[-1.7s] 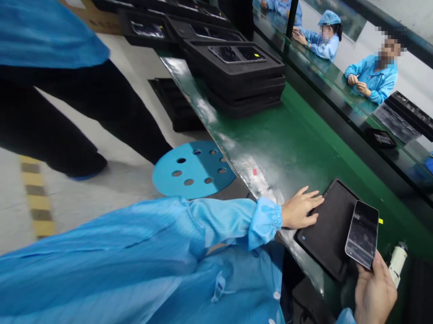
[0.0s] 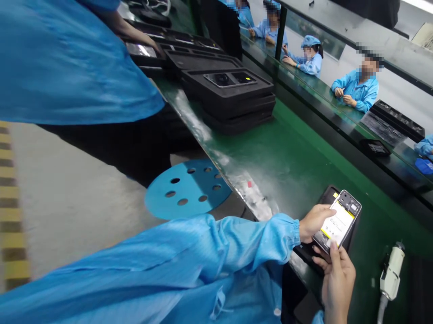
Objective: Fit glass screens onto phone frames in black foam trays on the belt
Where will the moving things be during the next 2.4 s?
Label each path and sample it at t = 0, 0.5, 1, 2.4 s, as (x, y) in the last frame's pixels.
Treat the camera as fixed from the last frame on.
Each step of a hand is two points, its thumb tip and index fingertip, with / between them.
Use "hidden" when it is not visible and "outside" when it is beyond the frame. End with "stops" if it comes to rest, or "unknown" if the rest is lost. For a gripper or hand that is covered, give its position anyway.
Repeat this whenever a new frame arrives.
smartphone with yellow tab: (338, 221) (345, 228) (335, 227) (321, 224)
black foam tray: (329, 230) (329, 230) (329, 230) (320, 229)
left hand: (339, 214)/(343, 216) (341, 218)/(348, 216) (315, 219)/(318, 207) (309, 224)/(311, 206)
right hand: (333, 243)/(329, 239) (351, 251)/(350, 248) (316, 238)/(326, 229) (317, 254)/(318, 259)

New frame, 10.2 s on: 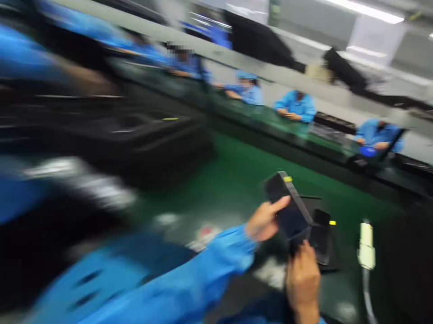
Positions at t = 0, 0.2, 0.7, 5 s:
smartphone with yellow tab: (288, 205) (298, 215) (315, 229) (305, 230)
left hand: (301, 199)/(303, 203) (301, 205)/(302, 208) (305, 199)/(333, 213) (299, 224)/(302, 209)
right hand: (293, 270)/(291, 259) (310, 265)/(315, 254) (322, 280)/(322, 257) (321, 264)/(321, 260)

